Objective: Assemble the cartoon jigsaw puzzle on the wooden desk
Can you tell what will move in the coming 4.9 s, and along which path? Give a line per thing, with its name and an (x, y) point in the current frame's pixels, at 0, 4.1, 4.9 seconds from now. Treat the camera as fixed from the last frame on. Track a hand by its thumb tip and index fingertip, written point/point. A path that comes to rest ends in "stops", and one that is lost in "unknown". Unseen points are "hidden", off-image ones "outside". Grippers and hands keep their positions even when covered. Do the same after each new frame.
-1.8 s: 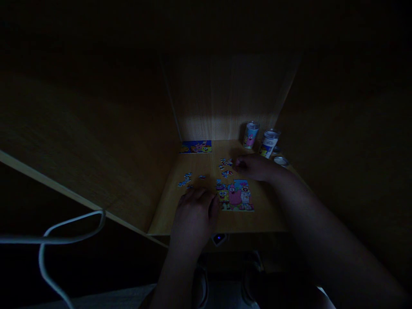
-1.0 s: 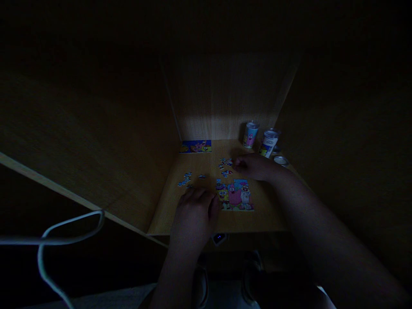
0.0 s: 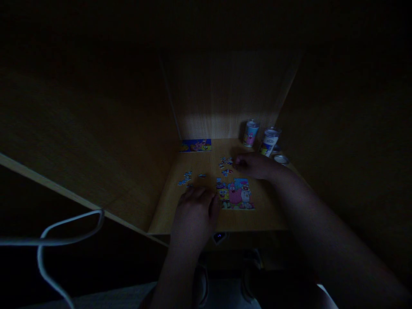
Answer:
left hand: (215, 199)/(216, 205) (259, 251)/(257, 254) (237, 211)/(235, 221)
right hand: (236, 167)/(237, 169) (246, 145)/(246, 148) (243, 169)/(248, 168)

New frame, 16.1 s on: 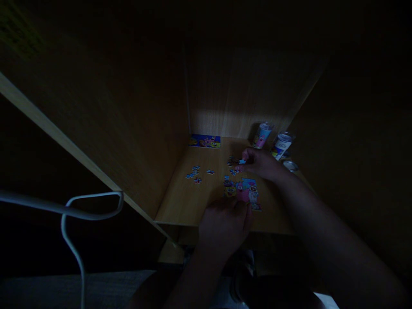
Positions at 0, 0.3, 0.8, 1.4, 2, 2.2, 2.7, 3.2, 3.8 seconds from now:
left hand: (246, 208)/(243, 213) (246, 208)/(243, 212) (247, 208)/(243, 212) (250, 214)/(244, 223) (249, 213)/(244, 220) stops

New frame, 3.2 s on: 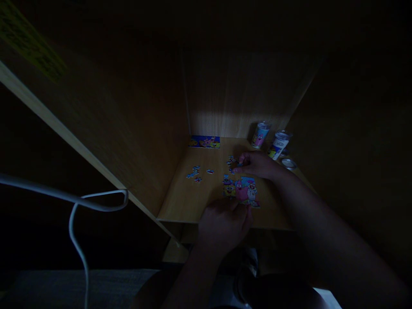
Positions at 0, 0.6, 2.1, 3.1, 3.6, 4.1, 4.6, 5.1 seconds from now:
small light-blue jigsaw piece: (239, 165) (238, 164) (232, 154) stops
right hand: (233, 171)/(242, 167) (233, 171)/(241, 167) (235, 159)/(243, 160) (248, 147)/(247, 146) (245, 159)/(241, 159) (244, 159)/(241, 160) (243, 159)/(242, 160) (247, 147)/(243, 142)

